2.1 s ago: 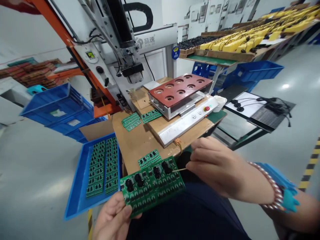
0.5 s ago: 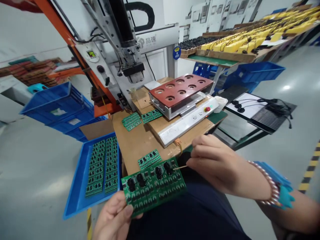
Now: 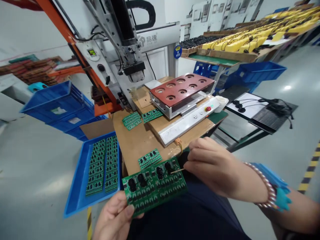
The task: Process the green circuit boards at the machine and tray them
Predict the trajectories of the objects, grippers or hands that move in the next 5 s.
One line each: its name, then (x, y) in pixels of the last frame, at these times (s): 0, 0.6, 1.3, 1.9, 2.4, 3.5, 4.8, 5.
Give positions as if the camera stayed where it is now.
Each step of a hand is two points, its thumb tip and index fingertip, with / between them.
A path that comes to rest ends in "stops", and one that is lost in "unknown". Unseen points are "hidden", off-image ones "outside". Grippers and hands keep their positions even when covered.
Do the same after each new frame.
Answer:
green circuit board: (154, 185) (154, 185) (155, 184) (153, 184) (154, 185) (143, 178) (141, 144) (141, 144)
thin wooden stick: (178, 171) (182, 168) (179, 168) (180, 170) (180, 163) (184, 145) (172, 145) (174, 145)
left hand: (135, 202)/(135, 197) (134, 201)/(136, 195) (135, 201)/(136, 198) (134, 201)/(135, 197) (135, 203)/(135, 196) (124, 199)/(123, 198) unknown
right hand: (195, 170)/(188, 173) (199, 168)/(194, 173) (196, 165)/(190, 170) (198, 169)/(190, 173) (195, 162)/(189, 165) (198, 148)/(194, 149) (176, 149)/(175, 149) (178, 149)/(178, 149)

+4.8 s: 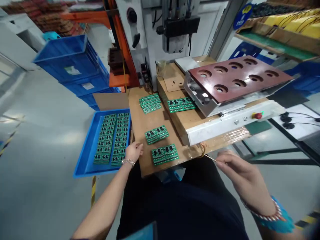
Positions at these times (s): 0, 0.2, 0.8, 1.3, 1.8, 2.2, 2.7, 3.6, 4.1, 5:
green circuit board: (165, 154) (165, 154) (163, 152) (176, 178) (170, 171) (165, 153) stops
green circuit board: (181, 105) (181, 105) (181, 105) (181, 105) (181, 105) (181, 105) (181, 105) (197, 185) outside (223, 235)
thin wooden stick: (211, 158) (216, 159) (244, 166) (251, 169) (249, 167) (244, 163) (241, 153) (229, 196) outside (223, 223)
right hand: (219, 165)/(217, 165) (222, 167)/(221, 167) (252, 178)/(251, 175) (260, 183)/(257, 177) (258, 180)/(255, 178) (252, 173)/(249, 171) (251, 162)/(247, 164) (259, 203)/(250, 204) outside outside/(241, 234)

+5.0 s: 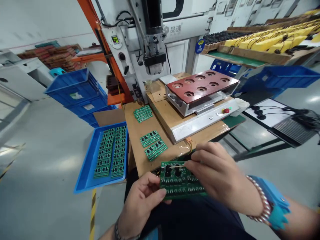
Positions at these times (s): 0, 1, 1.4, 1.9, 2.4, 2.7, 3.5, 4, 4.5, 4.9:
thin wooden stick: (178, 166) (180, 165) (179, 166) (179, 168) (177, 170) (175, 173) (173, 170) (176, 167) (176, 169) (181, 166)
right hand: (197, 169)/(187, 169) (199, 167)/(191, 170) (198, 168)/(189, 170) (198, 169)/(189, 172) (195, 172)/(184, 172) (193, 176)/(184, 176) (191, 174)/(183, 175) (194, 169)/(186, 171) (194, 170)/(185, 172) (202, 169)/(191, 171)

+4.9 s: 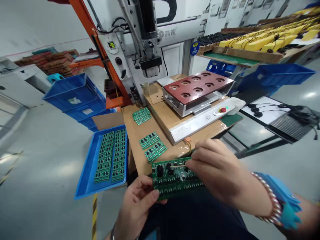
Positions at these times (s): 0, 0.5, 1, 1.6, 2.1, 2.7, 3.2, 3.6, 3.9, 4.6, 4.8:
left hand: (159, 190)/(155, 186) (160, 191)/(156, 186) (159, 190)/(154, 187) (160, 189)/(153, 186) (159, 189)/(152, 185) (157, 188)/(149, 183) (158, 189)/(152, 186) stops
right hand: (199, 169)/(188, 171) (198, 170)/(187, 171) (200, 167)/(192, 170) (196, 170)/(187, 172) (198, 170)/(191, 175) (200, 172)/(192, 177) (195, 171)/(186, 174) (196, 169)/(186, 171) (195, 172)/(186, 173) (197, 168)/(189, 172) (197, 167)/(190, 170)

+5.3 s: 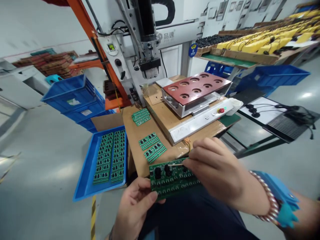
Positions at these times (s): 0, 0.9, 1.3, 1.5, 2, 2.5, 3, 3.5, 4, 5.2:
thin wooden stick: (176, 165) (178, 170) (177, 172) (175, 172) (178, 167) (177, 166) (178, 166) (185, 168) (190, 161) (192, 161)
left hand: (159, 191)/(154, 187) (157, 191)/(149, 185) (158, 190)/(149, 185) (159, 191)/(151, 186) (157, 191)/(152, 187) (157, 193)/(154, 189) (156, 192)/(150, 186) (153, 190)/(148, 185) (153, 189)/(146, 189) (152, 188)/(143, 189)
right hand: (194, 167)/(189, 172) (196, 171)/(188, 174) (194, 175)/(185, 174) (193, 175)/(185, 175) (196, 169)/(188, 172) (195, 168)/(187, 171) (198, 169)/(187, 170) (207, 170)/(194, 170) (210, 165)/(200, 166) (212, 164)/(201, 165)

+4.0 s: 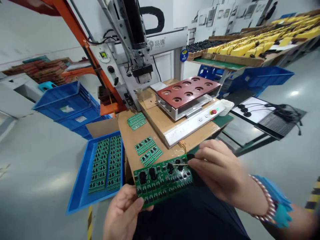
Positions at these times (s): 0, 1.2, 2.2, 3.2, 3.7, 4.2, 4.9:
thin wooden stick: (181, 165) (182, 164) (182, 163) (181, 167) (178, 171) (181, 168) (182, 168)

